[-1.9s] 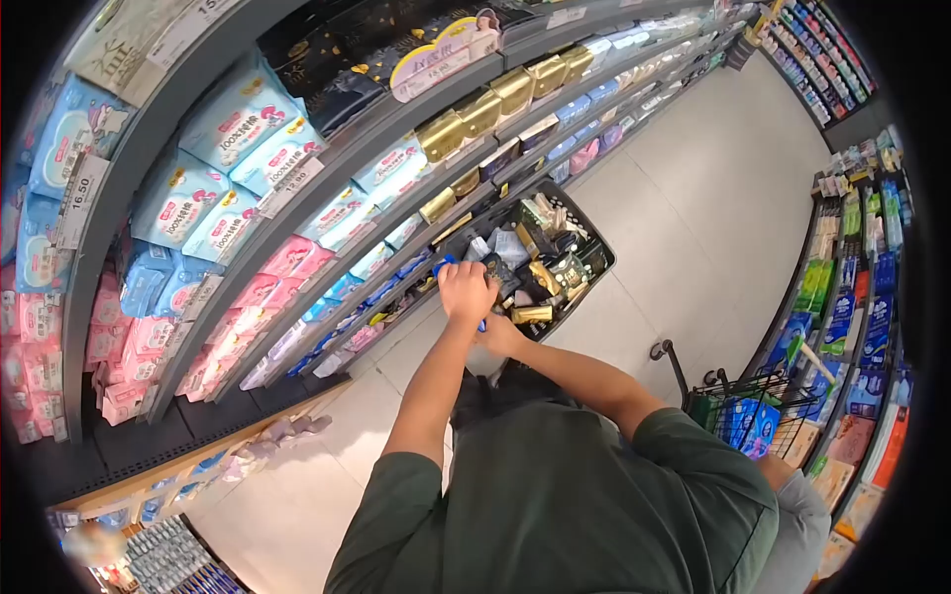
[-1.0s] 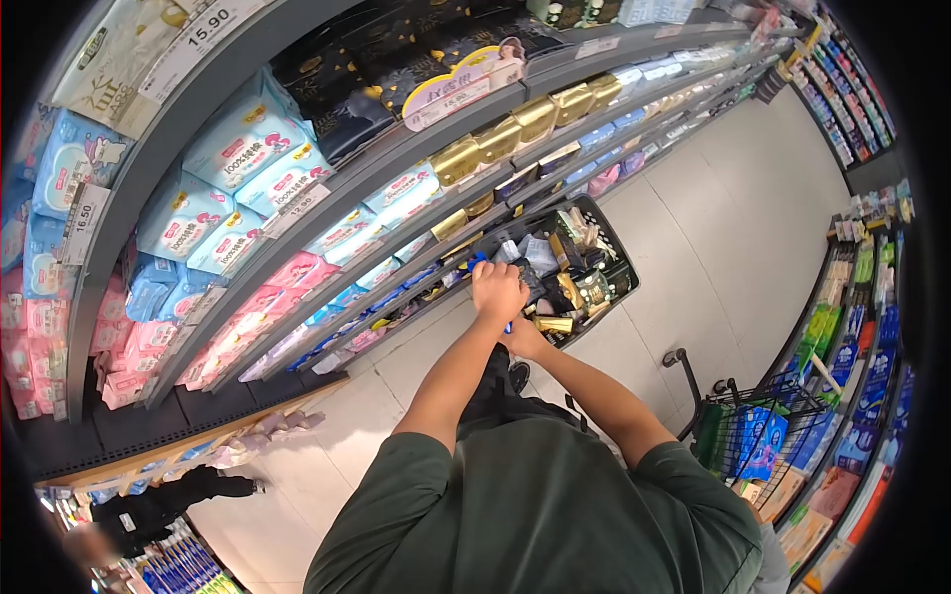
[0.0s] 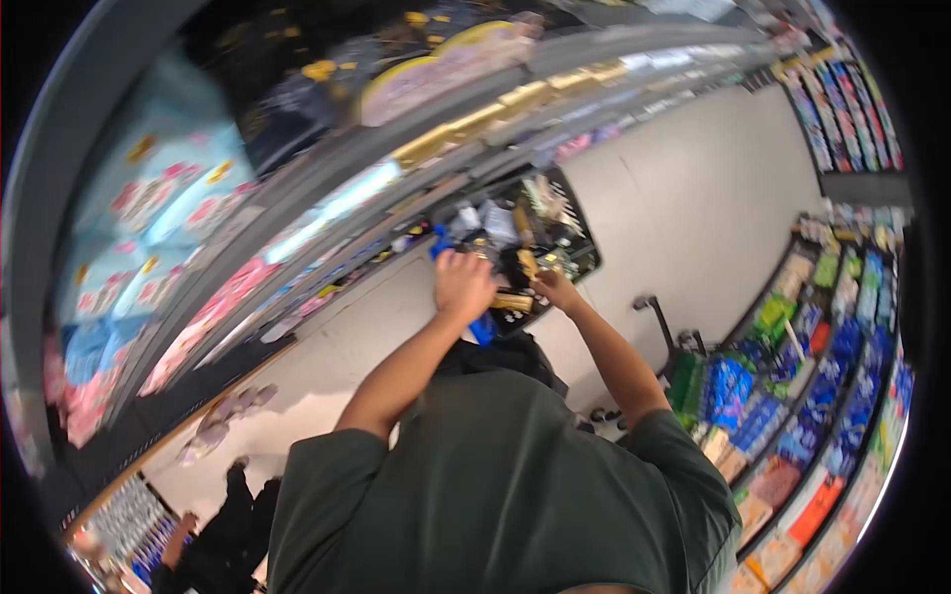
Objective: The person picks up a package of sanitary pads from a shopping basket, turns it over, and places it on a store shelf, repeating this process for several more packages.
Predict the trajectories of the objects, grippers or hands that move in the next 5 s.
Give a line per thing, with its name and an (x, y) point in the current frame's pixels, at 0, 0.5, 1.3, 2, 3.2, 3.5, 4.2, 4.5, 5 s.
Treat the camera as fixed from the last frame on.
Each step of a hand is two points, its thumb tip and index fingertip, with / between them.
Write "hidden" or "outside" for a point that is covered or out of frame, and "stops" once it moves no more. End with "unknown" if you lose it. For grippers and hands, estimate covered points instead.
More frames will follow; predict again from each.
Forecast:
black and gold LA88 pad package: (526, 226) (539, 234) (540, 231) hidden (544, 240) (508, 260) (477, 281) (465, 289) (478, 292)
black shopping basket with blue handle: (520, 249) (518, 257) (534, 249) (555, 263) (533, 284) stops
left hand: (490, 280)/(484, 270) (478, 277)/(477, 257) (479, 266)/(473, 247) (486, 280)/(483, 265) (524, 238)/(514, 205) (479, 239)/(483, 220) (428, 246)/(430, 235) (421, 250)/(421, 240) (428, 247)/(431, 237)
right hand: (529, 286)/(534, 280) (534, 251)/(545, 235) (525, 255)/(541, 230) unknown

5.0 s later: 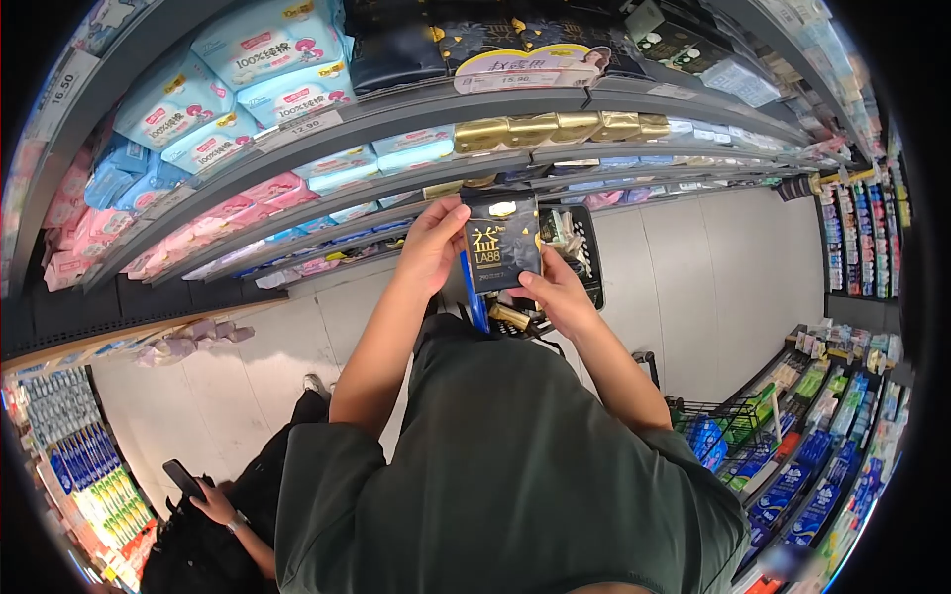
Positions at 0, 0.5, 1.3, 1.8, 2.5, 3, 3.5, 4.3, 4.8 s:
black and gold LA88 pad package: (502, 242) (509, 241) (517, 239) (513, 238) (514, 239) (511, 238) (503, 230) (475, 240) (471, 234)
left hand: (464, 209)/(468, 205) (474, 206)/(477, 203) (481, 205)/(486, 204) (476, 206)/(481, 203) (476, 202)/(480, 207) (473, 201)/(476, 204) (455, 197)/(462, 205) (453, 245)/(455, 221) (453, 237)/(457, 219)
right hand: (521, 275)/(519, 248) (527, 275)/(524, 252) (531, 273)/(529, 251) (527, 272)/(526, 250) (530, 276)/(529, 253) (528, 276)/(528, 252) (526, 275)/(548, 211) (501, 282)/(505, 224) (495, 270)/(500, 215)

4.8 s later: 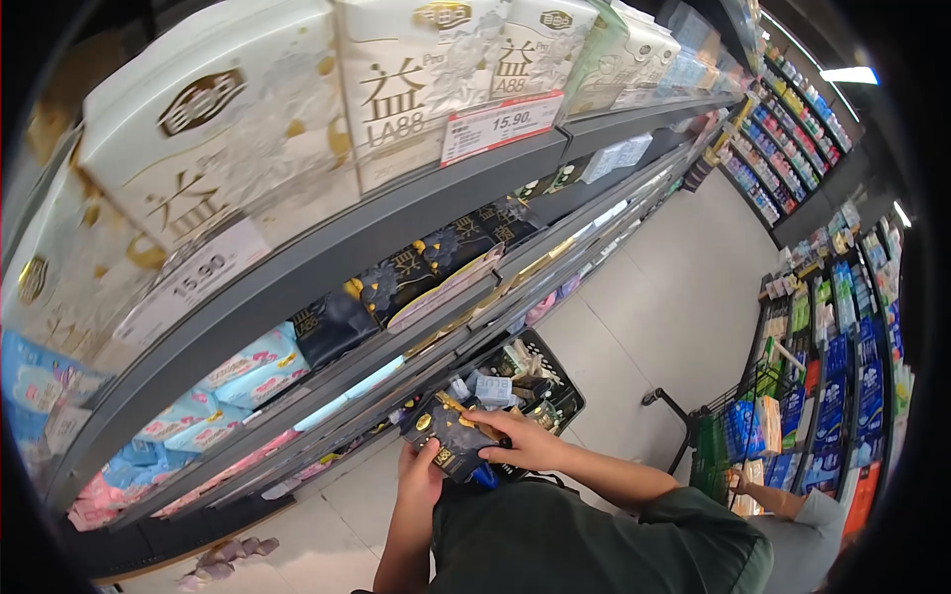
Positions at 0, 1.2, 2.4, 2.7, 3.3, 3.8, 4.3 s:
black and gold LA88 pad package: (450, 437) (477, 412) (552, 361) (578, 315) (523, 242) (493, 235) (474, 214)
left hand: (436, 443)/(432, 423) (485, 393)/(472, 375) (428, 341)/(415, 306) (428, 336)/(418, 307) (433, 328)/(418, 295) (457, 366)/(449, 349) (508, 408)/(502, 393)
right hand: (482, 460)/(467, 416) (511, 408)/(507, 366) (547, 370)/(546, 334) (572, 324)/(570, 293) (557, 198)/(544, 192) (529, 246)/(528, 201) (509, 239)/(506, 202)

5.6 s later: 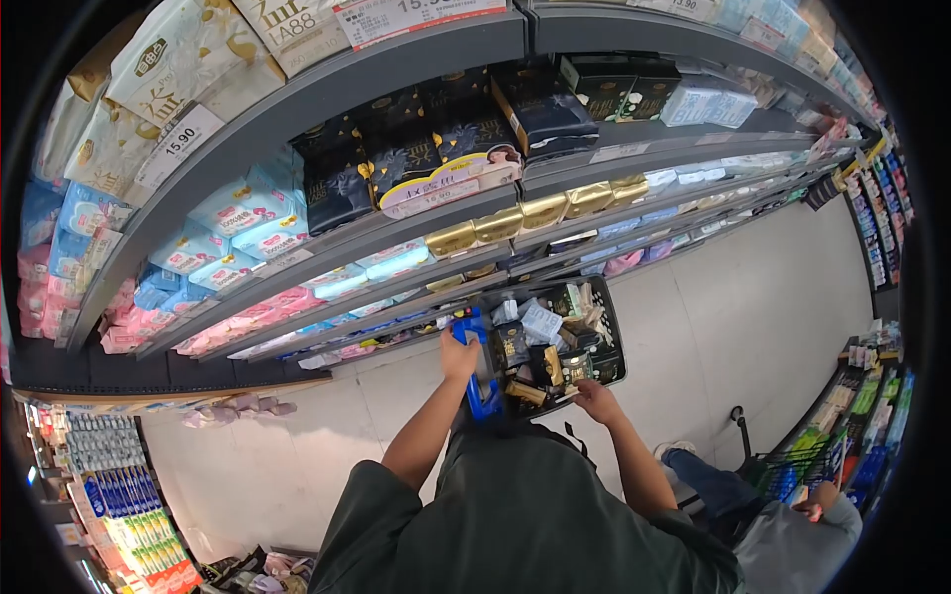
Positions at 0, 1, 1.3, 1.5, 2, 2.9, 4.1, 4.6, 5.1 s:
black pad package with large gold characters: hidden hidden hidden hidden hidden (577, 328) (563, 308) (534, 292) (492, 272)
right hand: (572, 401)/(577, 384) (556, 391)/(566, 379) (543, 363)/(553, 349) (536, 355)/(540, 345) (534, 384)/(538, 374) (570, 346)/(593, 330) (563, 356)/(606, 310) (540, 347)/(580, 291) (501, 337)/(549, 265)

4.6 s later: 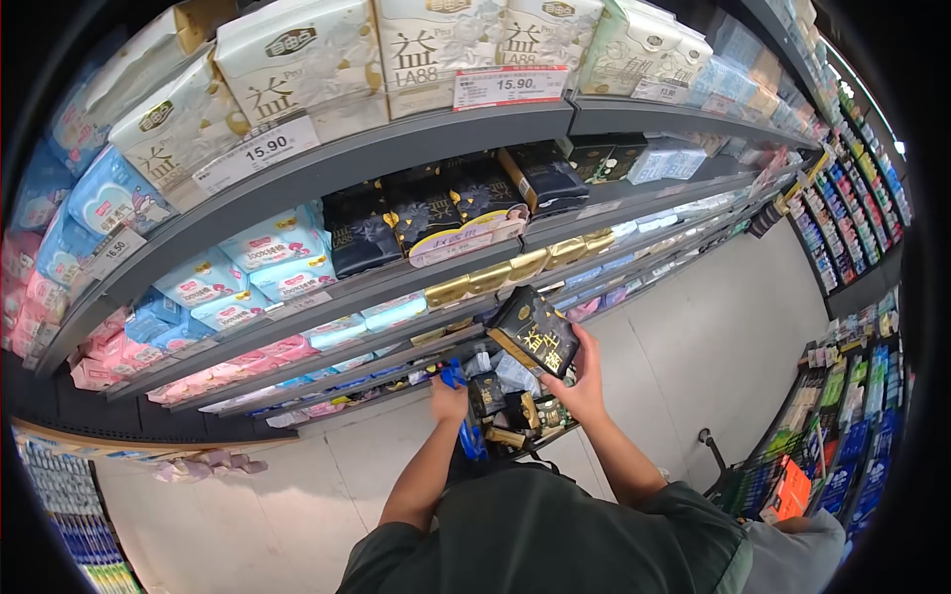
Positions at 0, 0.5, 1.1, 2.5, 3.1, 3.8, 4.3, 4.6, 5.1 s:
black pad package with large gold characters: (535, 333) (512, 314) (496, 327) (435, 191) (440, 197) (425, 202) (416, 206) stops
black shopping basket with blue handle: (520, 398) (514, 396) (510, 403) (505, 404) (502, 403) (494, 405) (497, 402) (497, 401) (505, 398)
left hand: (457, 385)/(441, 376) (458, 387)/(441, 378) (459, 396)/(434, 375) (457, 419)/(445, 398) (454, 407)/(444, 386) (469, 406)/(461, 385) (467, 406)/(458, 387) (466, 408)/(458, 389) (471, 413)/(463, 394)
right hand: (543, 379)/(574, 328) (521, 368)/(555, 305) (515, 377)/(539, 310) (434, 227)/(466, 163) (435, 232)/(474, 175) (408, 233)/(451, 190) (404, 244)/(421, 204) (389, 251)/(398, 204) (400, 258)/(410, 206)

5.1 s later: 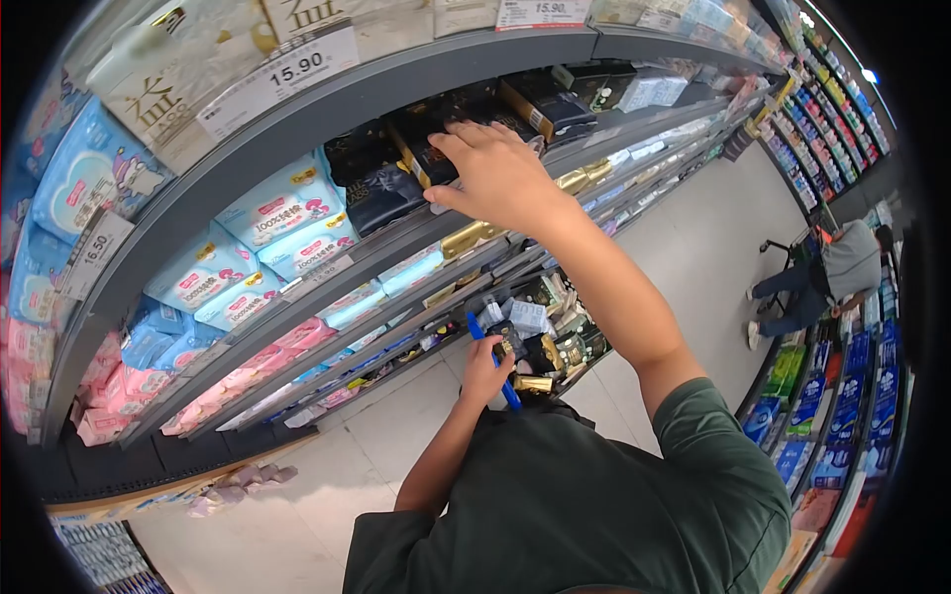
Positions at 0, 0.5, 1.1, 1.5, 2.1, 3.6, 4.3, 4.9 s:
black and gold LA88 pad package: (544, 353) (544, 353) (544, 353) (543, 348) (549, 348) (501, 274) (411, 216) (402, 220)
black shopping basket with blue handle: (542, 336) (549, 327) (569, 318) (574, 303) (569, 305) (526, 342) stops
left hand: (511, 358)/(498, 341) (486, 355)/(468, 336) (508, 345)/(509, 328) (508, 344)/(510, 334) (509, 341)/(511, 331) (509, 323)/(471, 281) (447, 264)/(406, 245) (425, 275)/(399, 250)
right hand: (436, 194)/(438, 139) (585, 300)/(590, 280) (567, 379)/(572, 376) (546, 366)/(558, 356) (555, 353)/(561, 358) (540, 312)/(535, 267) (472, 239)/(459, 212) (453, 272)/(460, 225)

